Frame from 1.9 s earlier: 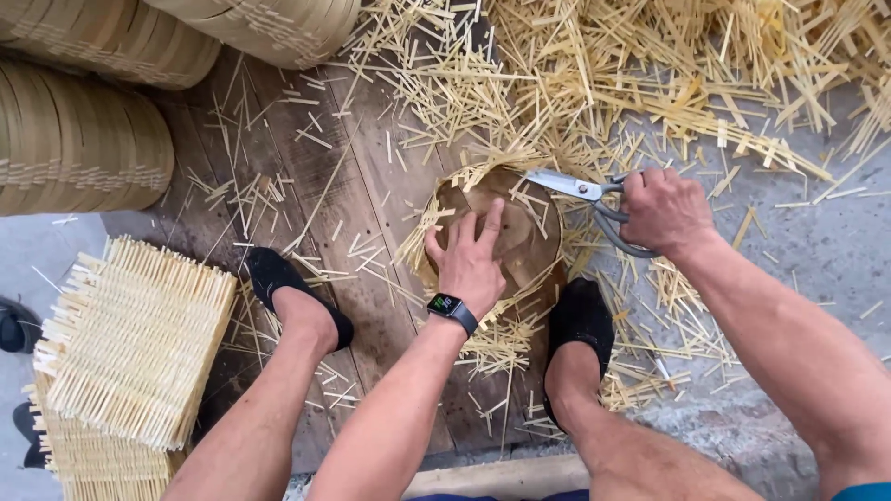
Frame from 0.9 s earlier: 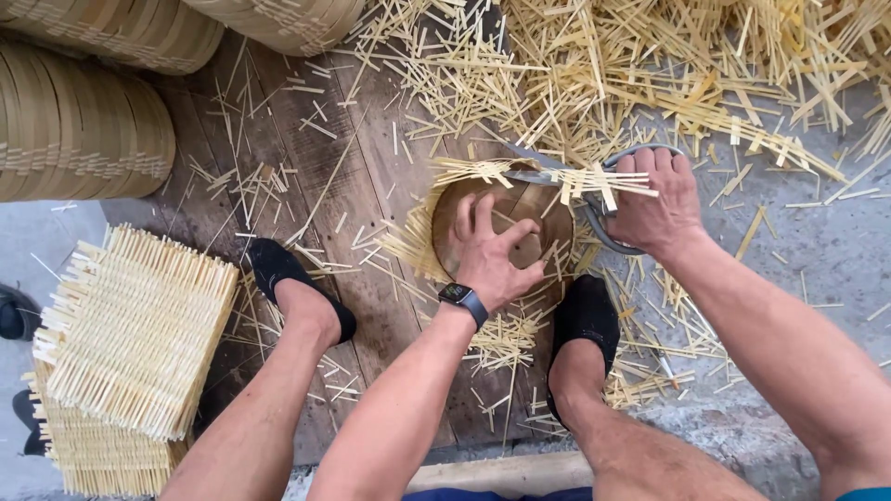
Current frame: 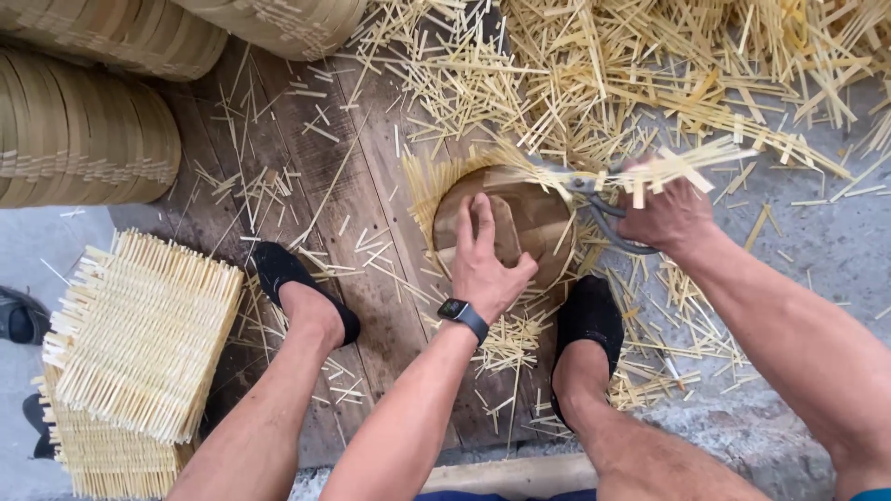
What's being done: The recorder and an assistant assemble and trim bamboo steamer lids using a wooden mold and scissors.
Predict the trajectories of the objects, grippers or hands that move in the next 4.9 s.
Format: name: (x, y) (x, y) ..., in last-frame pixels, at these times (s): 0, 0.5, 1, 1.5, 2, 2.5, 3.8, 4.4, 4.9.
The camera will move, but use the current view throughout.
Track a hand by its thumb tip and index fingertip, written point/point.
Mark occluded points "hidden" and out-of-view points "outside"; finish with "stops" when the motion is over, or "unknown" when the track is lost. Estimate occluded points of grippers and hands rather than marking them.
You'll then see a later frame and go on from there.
large metal scissors: (588, 186) (599, 188) (593, 190) (579, 197) (577, 200) (593, 200) (715, 159) stops
round wooden mold with handle: (504, 234) (497, 234) (495, 234) (500, 246) (495, 249) (496, 252) (515, 249) (517, 240) (508, 243)
round woven bamboo lid: (501, 231) (495, 232) (491, 233) (500, 246) (495, 249) (497, 251) (516, 250) (518, 241) (508, 245)
left hand: (526, 261)/(477, 192) (501, 260)/(502, 192) (497, 265)/(505, 197) (521, 280)/(532, 228) (520, 295)/(531, 262) (510, 306)/(528, 273) (458, 212)/(450, 211) (455, 253)/(455, 251) (491, 289)/(488, 277)
right hand: (627, 204)/(638, 185) (632, 202)/(651, 191) (624, 201)/(646, 190) (601, 210)/(633, 189) (624, 212)/(640, 200) (622, 216)/(632, 213) (575, 249)/(588, 240) (580, 252)/(579, 248) (561, 273)/(559, 280)

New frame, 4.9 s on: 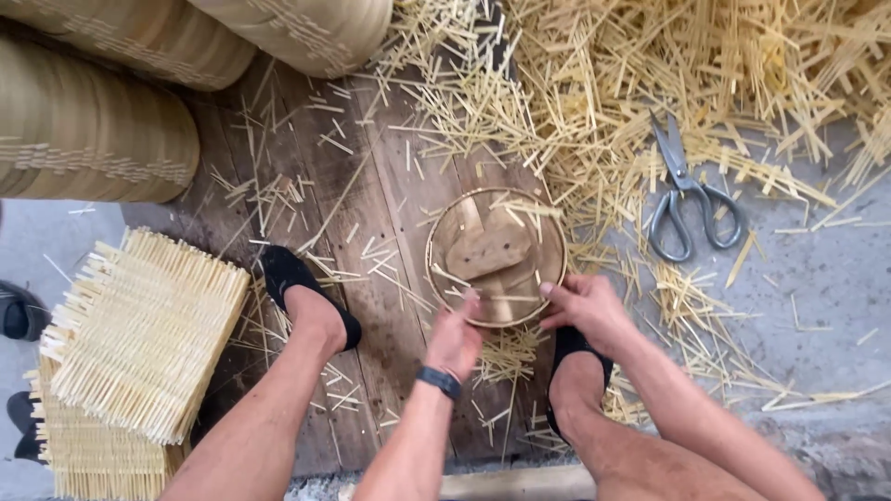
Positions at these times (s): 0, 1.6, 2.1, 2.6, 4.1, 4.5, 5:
round wooden mold with handle: (496, 256) (597, 265) (529, 256) (540, 237) hidden hidden hidden
round woven bamboo lid: (496, 257) (480, 171) hidden hidden hidden hidden hidden
woven bamboo mat: (148, 334) (148, 334) hidden hidden (467, 236) (479, 224) (491, 181)
left hand: (478, 300)/(475, 289) (468, 247)/(478, 223) unknown
right hand: (545, 288)/(543, 295) (635, 285)/(608, 253) (603, 263)/(564, 273) (609, 273)/(591, 287) (552, 234)/(556, 218) (626, 220)/(637, 210) outside

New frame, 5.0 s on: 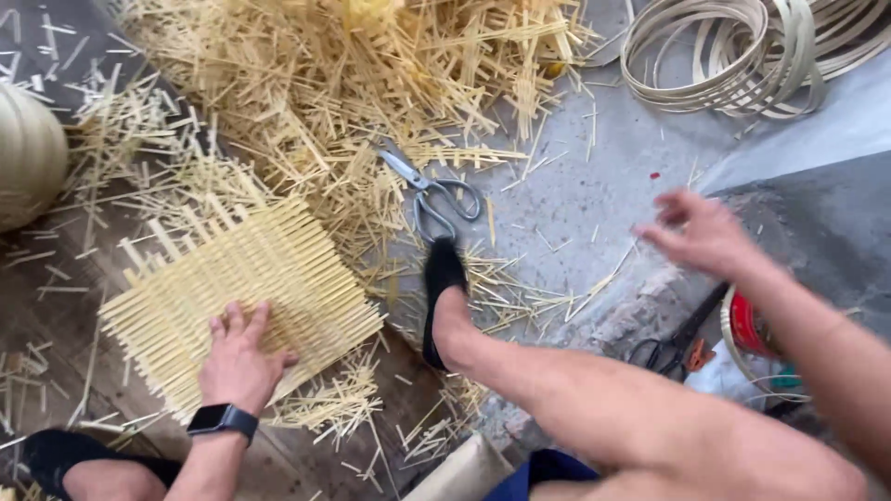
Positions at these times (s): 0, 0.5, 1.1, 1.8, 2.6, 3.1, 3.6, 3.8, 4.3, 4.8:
woven bamboo mat: (242, 303) (192, 359) (239, 321) (253, 326) (253, 341) stops
single bamboo hoop: hidden hidden hidden (626, 242) (240, 391) (237, 365) (265, 337) (270, 327) (276, 332) (278, 335)
bundle of bamboo hoops: (724, 53) (724, 53) (670, 197) (578, 274) stops
left hand: (291, 356)/(260, 301) (196, 398)/(197, 372) (287, 372)/(262, 321) (298, 353)/(278, 313) (125, 402)/(158, 404) (143, 393)/(154, 382) (205, 378)/(188, 370) (210, 370)/(197, 363) (216, 371)/(204, 362) (216, 375)/(206, 369)
right hand: (638, 223)/(666, 192) (762, 121)/(763, 124) (607, 274)/(638, 244) (604, 297)/(606, 296) (275, 314)/(255, 291) (294, 322)/(293, 301) (320, 298)/(320, 279) (325, 292)/(325, 277) (325, 293)/(326, 277) (331, 299)/(335, 284)

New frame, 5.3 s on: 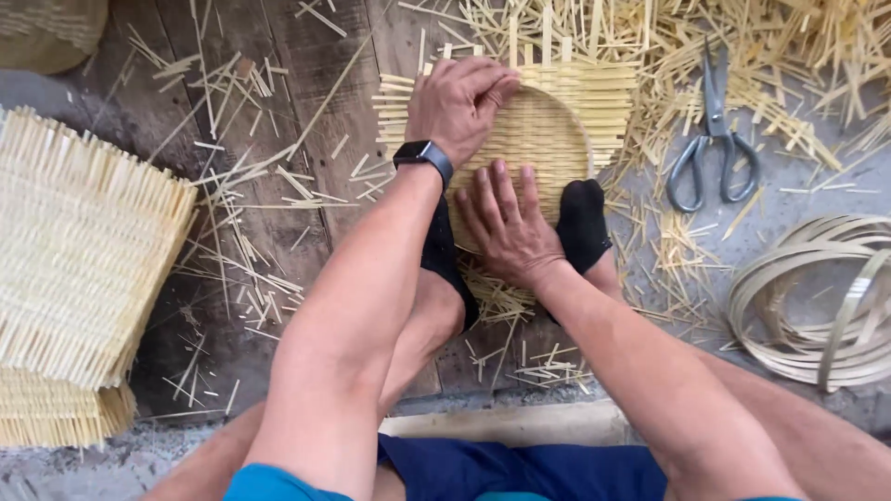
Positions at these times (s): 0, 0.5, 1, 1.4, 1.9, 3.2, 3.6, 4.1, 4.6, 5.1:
large metal scissors: (716, 131) (716, 131) (716, 131) (716, 131) (716, 131) (624, 224) (598, 176) (609, 166) (618, 173) (585, 157)
round wooden mold with handle: hidden hidden hidden hidden (495, 146) (500, 181) (510, 182) (512, 187) (514, 201) (521, 200)
woven bamboo mat: (510, 150) (511, 170) (508, 160) (514, 174) (496, 148) (504, 174) (516, 175) (515, 182) (522, 195) (526, 194)
single bamboo hoop: (515, 167) (510, 175) (507, 160) (513, 172) (495, 150) (500, 181) (510, 182) (512, 187) (514, 201) (521, 200)
left hand: (517, 92)/(513, 77) (519, 78)/(509, 92) (465, 65)/(449, 88) (480, 83)/(464, 101) (473, 214)/(488, 203) (513, 204)/(497, 137) (521, 203)/(525, 134) (512, 216)/(542, 148) (544, 193)/(490, 91) (541, 197)/(484, 95)
right hand: (475, 246)/(466, 189) (544, 93)/(542, 89) (683, 49)/(658, 61) outside (699, 211)/(721, 195) (594, 238)/(624, 243) (620, 200)/(641, 194) (639, 181)/(654, 178) (634, 192)/(657, 186) (602, 180)/(635, 160)

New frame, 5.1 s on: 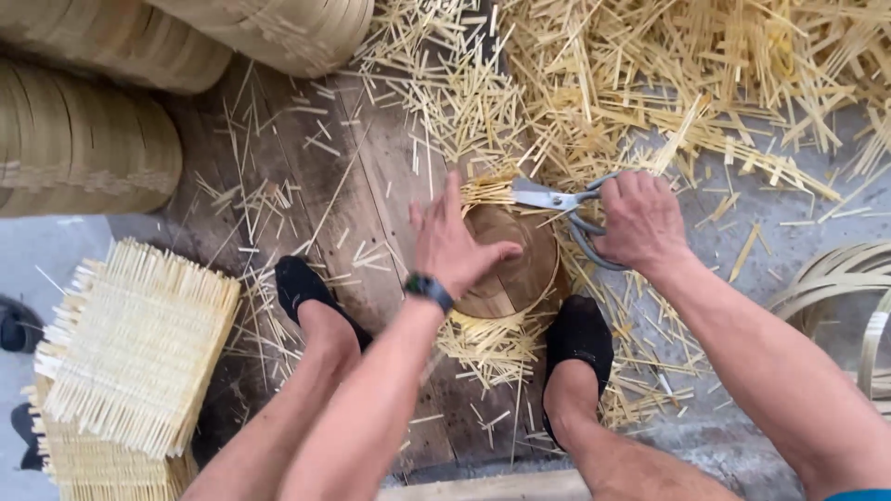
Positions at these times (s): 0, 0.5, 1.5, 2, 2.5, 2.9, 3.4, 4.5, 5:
large metal scissors: (568, 203) (569, 210) (578, 211) (585, 194) (580, 207) (577, 211) (583, 213) (573, 211) (638, 219)
left hand: (516, 251)/(448, 175) (531, 268)/(494, 218) (489, 236)/(424, 187) (490, 227)/(424, 171) (520, 270)/(459, 219) (511, 276)/(475, 213) (501, 281)/(500, 214) (514, 305)/(522, 267) (505, 312)/(520, 278)
right hand: (588, 222)/(617, 198) (597, 230)/(622, 211) (606, 231)/(625, 197) (621, 214)/(628, 190) (608, 228)/(627, 204) (608, 236)/(629, 203) (623, 212)/(636, 214) (620, 208)/(628, 197) (636, 245)/(662, 240)

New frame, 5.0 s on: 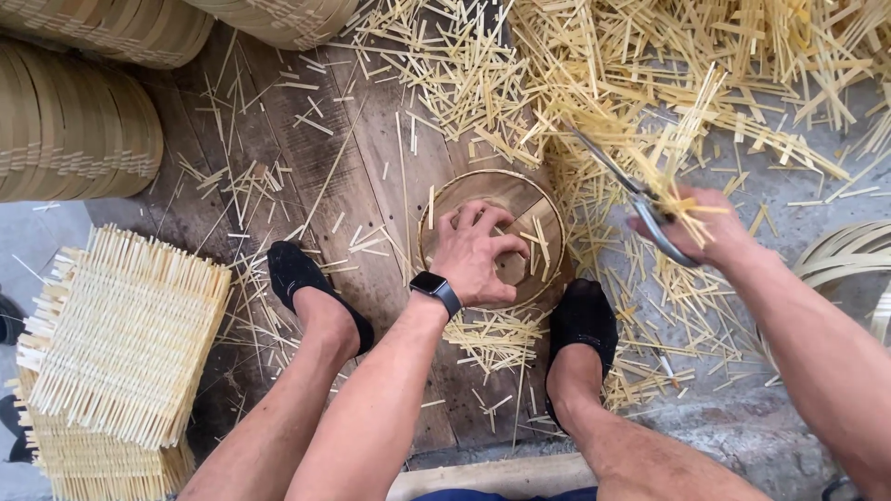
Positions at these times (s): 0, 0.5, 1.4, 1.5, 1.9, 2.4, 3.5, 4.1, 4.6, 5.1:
large metal scissors: (640, 199) (654, 163) (796, 273) (816, 167) (698, 202) (687, 183) (687, 183) (687, 183) (687, 183) hidden
round wooden mold with handle: (493, 241) (486, 242) (487, 230) (490, 233) (498, 232) (484, 238) (500, 216) (498, 236) (602, 225) (682, 180)
woven bamboo mat: (493, 241) (486, 242) (487, 230) (490, 233) (498, 232) (485, 236) (500, 216) (490, 230) (475, 232) (460, 205)
single bamboo hoop: (493, 241) (486, 242) (487, 230) (490, 233) (498, 232) (485, 236) (500, 216) (490, 230) (475, 232) (460, 205)
left hand: (504, 294)/(520, 259) (510, 287)/(514, 249) (513, 277)/(521, 235) (519, 283)/(522, 225) (487, 174)/(479, 155) (504, 170)/(492, 157) (442, 252)/(444, 248) (456, 252)/(457, 239) (395, 200)/(422, 213) (530, 253)/(520, 219)
right hand: (637, 227)/(663, 222) (678, 172)/(691, 165) (795, 287)/(801, 270) (801, 192)/(824, 183) (680, 238)/(703, 223) (547, 222)/(553, 221) (565, 250)/(561, 246) (540, 248)/(575, 207) (642, 211)/(624, 186) (666, 180)/(734, 147)

